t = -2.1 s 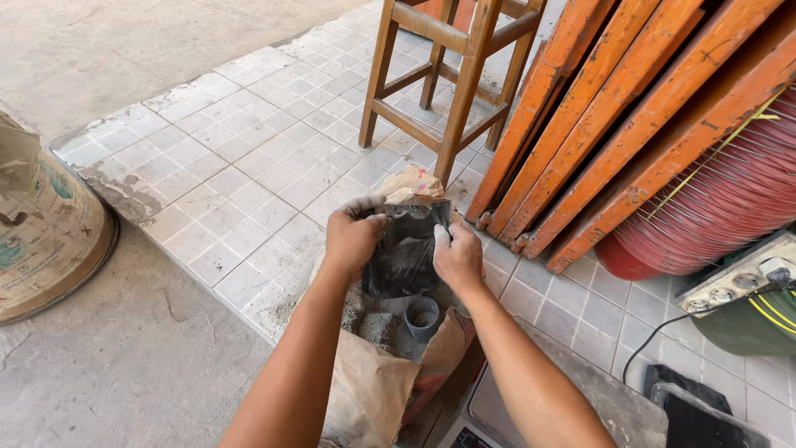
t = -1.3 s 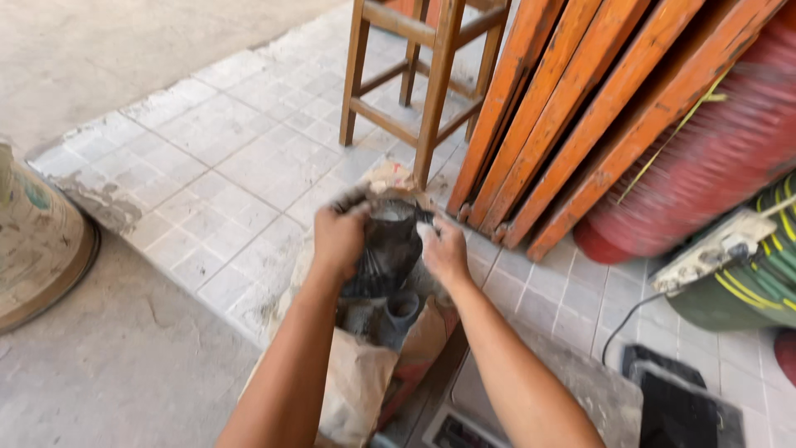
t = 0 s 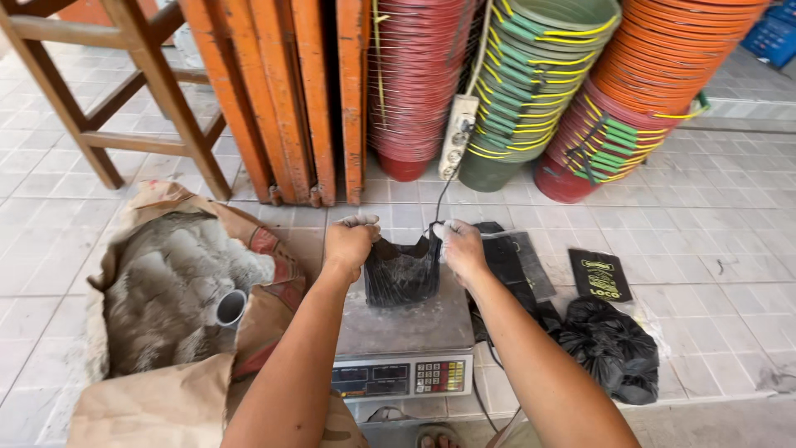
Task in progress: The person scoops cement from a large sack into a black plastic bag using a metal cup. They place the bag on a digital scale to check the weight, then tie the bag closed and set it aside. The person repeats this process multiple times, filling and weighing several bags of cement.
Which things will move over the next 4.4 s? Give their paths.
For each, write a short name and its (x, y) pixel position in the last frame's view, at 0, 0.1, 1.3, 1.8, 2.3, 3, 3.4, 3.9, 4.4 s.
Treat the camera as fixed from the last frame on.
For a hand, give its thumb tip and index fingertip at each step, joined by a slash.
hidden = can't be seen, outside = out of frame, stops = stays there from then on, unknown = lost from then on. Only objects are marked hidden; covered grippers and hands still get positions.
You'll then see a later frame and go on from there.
black plastic bag of cement: (402, 273) (408, 277) (406, 291) (408, 290) (407, 289) (397, 285) (393, 289) (403, 291) (407, 294)
left hand: (378, 227)/(376, 225) (390, 230)/(391, 226) (384, 264)/(387, 258) (400, 271)/(389, 252) (396, 267)/(385, 245) (386, 244)/(378, 247) (378, 258)/(366, 259) (383, 258)/(369, 260) (398, 273)/(390, 258)
right hand: (435, 232)/(437, 237) (445, 235)/(447, 242) (440, 260)/(444, 256) (442, 262)/(447, 260) (442, 262)/(448, 258) (445, 258)/(442, 253) (438, 261)/(438, 256) (445, 259)/(443, 255) (439, 270)/(445, 268)

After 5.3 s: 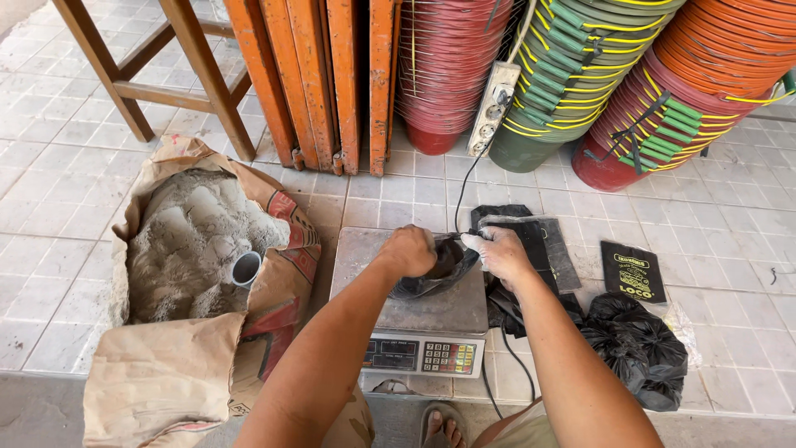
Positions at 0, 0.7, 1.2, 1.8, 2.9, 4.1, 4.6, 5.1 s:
black plastic bag of cement: (439, 266) (407, 240) (231, 244) (150, 291) (162, 284) (179, 292) (160, 307) (162, 303)
gray metal cup: (246, 268) (246, 268) hidden hidden hidden (165, 248) (186, 259) (194, 261)
left hand: (435, 253)/(423, 247) (359, 188)/(365, 191) (161, 183)/(178, 172) (57, 260)/(68, 245) (107, 270)/(108, 244) (123, 265)/(107, 227) (128, 270)/(119, 226) (125, 273)/(119, 233)
right hand: (463, 235)/(475, 248) (437, 194)/(440, 199) (270, 167)/(276, 172) (155, 256)/(166, 265) (241, 227)/(252, 236) (141, 251)/(185, 212) (174, 287)/(193, 237) (177, 289)/(209, 250)

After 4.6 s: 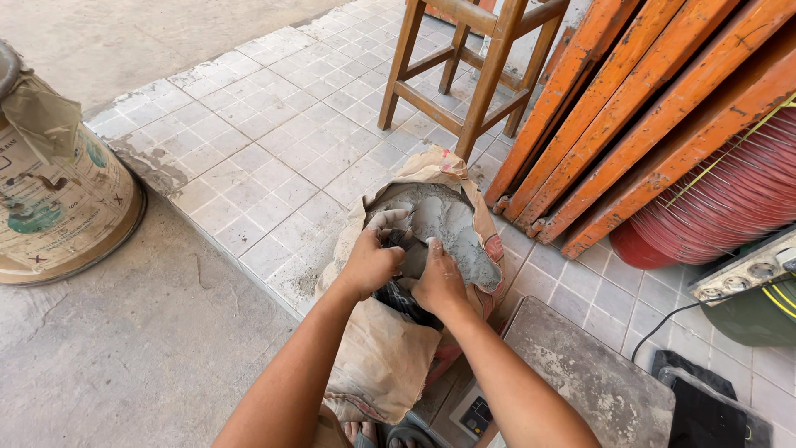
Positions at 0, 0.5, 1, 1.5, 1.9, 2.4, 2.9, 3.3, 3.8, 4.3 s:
black plastic bag of cement: (402, 296) (405, 293) (408, 290) (416, 278) (408, 278) (417, 282) (432, 270) (433, 266) (515, 287) (638, 369)
gray metal cup: (415, 258) (416, 262) (434, 247) (452, 228) (453, 211) hidden hidden hidden hidden (456, 289)
left hand: (400, 254)/(407, 214) (398, 256)/(403, 219) (394, 246)/(396, 219) (399, 245)/(397, 225) (391, 245)/(391, 229) (397, 245)/(395, 226) (416, 220)/(413, 193) (416, 215)/(415, 192) (511, 230)/(518, 202) (636, 316)/(634, 293)
right hand: (403, 279)/(432, 244) (401, 280)/(432, 259) (420, 272)/(449, 229) (446, 232)/(480, 218) (443, 235)/(463, 203) (451, 293)/(452, 270) (478, 244)/(471, 237) (477, 238)/(468, 240) (593, 262)/(587, 251) (699, 366)/(693, 353)

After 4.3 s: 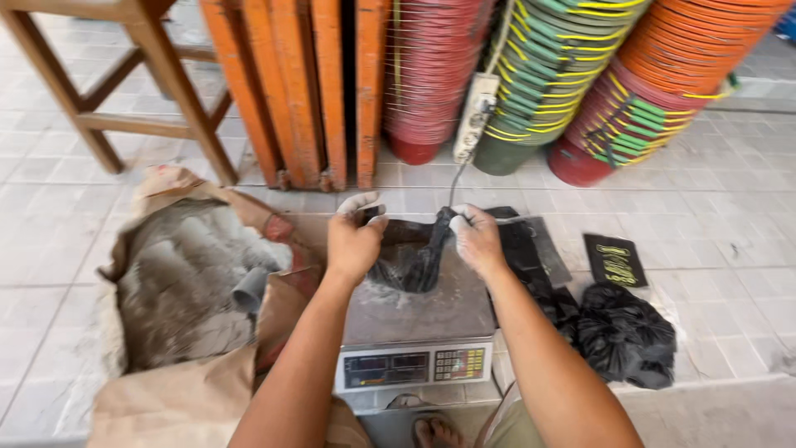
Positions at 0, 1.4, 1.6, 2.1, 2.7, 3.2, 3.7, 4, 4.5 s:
black plastic bag of cement: (408, 255) (419, 274) stops
left hand: (384, 216)/(377, 199) (417, 260)/(385, 219) (416, 254)/(381, 215) (418, 252)/(388, 212) (417, 254)/(389, 218) (416, 255)/(391, 222) (415, 255)/(393, 222) (417, 257)/(396, 223) (417, 262)/(410, 261)
right hand: (453, 220)/(444, 215) (458, 251)/(453, 218) (462, 248)/(466, 205) (464, 244)/(469, 205) (456, 251)/(461, 224) (458, 252)/(458, 225) (449, 252)/(450, 223) (440, 259)/(447, 224) (440, 241)/(438, 240)

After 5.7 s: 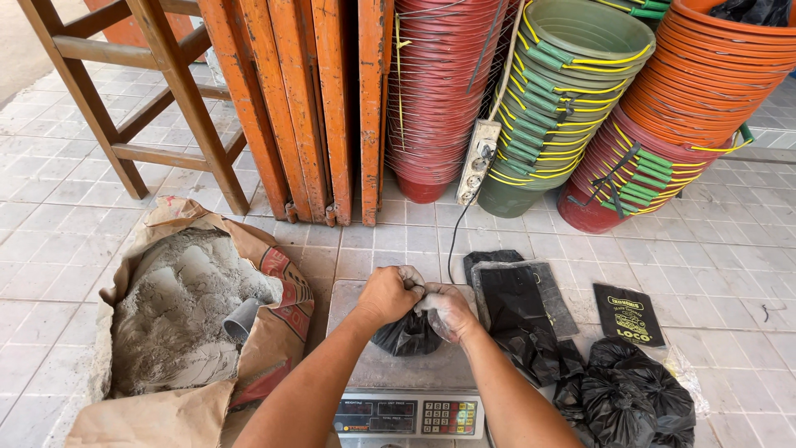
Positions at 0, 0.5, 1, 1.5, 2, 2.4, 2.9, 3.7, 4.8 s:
black plastic bag of cement: (407, 330) (409, 327) (403, 330) (400, 328) (406, 330) (401, 334) (403, 332) (391, 338) (401, 330)
left hand: (418, 291)/(423, 287) (417, 304)/(415, 294) (410, 288)/(414, 289) (378, 289)/(360, 294) (398, 288)/(391, 295) (402, 295)/(403, 297) (423, 318)/(420, 300) (412, 302)/(408, 307) (396, 287)/(386, 273)
right hand: (420, 305)/(416, 293) (413, 285)/(413, 278) (420, 304)/(415, 295) (430, 343)/(427, 341) (434, 315)/(437, 314) (401, 296)/(404, 297) (415, 299)/(416, 292) (404, 313)/(409, 314) (404, 338)/(412, 295)

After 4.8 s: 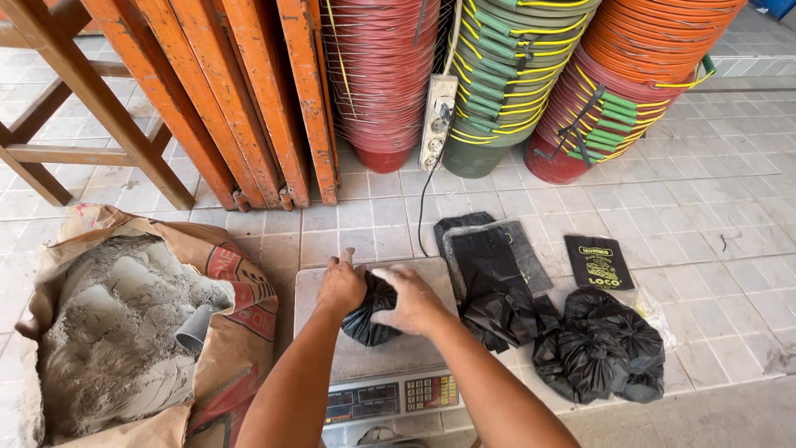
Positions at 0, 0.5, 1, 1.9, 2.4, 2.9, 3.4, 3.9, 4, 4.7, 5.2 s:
black plastic bag of cement: (371, 314) (373, 315) (488, 314) (629, 327) (643, 326) (649, 321) (636, 317) stops
empty crumpled black plastic bag: (504, 315) (504, 315) (504, 315) (504, 315) (504, 315) (504, 315) (504, 315) (504, 315) (514, 328) (499, 327) (500, 320)
left hand: (363, 267)/(350, 253) (369, 349)/(361, 282) (482, 332)/(478, 272) (621, 346)/(613, 311) (632, 353)/(626, 304) (635, 354)/(625, 304) (629, 344)/(617, 297) (536, 317)/(524, 283) (512, 314)/(505, 288) (493, 296)/(489, 299) (515, 289)/(515, 288)
right hand: (374, 322)/(378, 275) (372, 295)/(378, 292) (485, 285)/(489, 278) (624, 328)/(632, 323) (631, 341)/(660, 325) (630, 339)/(675, 312) (618, 325)/(656, 297) (546, 301)/(556, 283) (526, 301)/(532, 285) (512, 310)/(503, 298) (513, 297)/(513, 289)

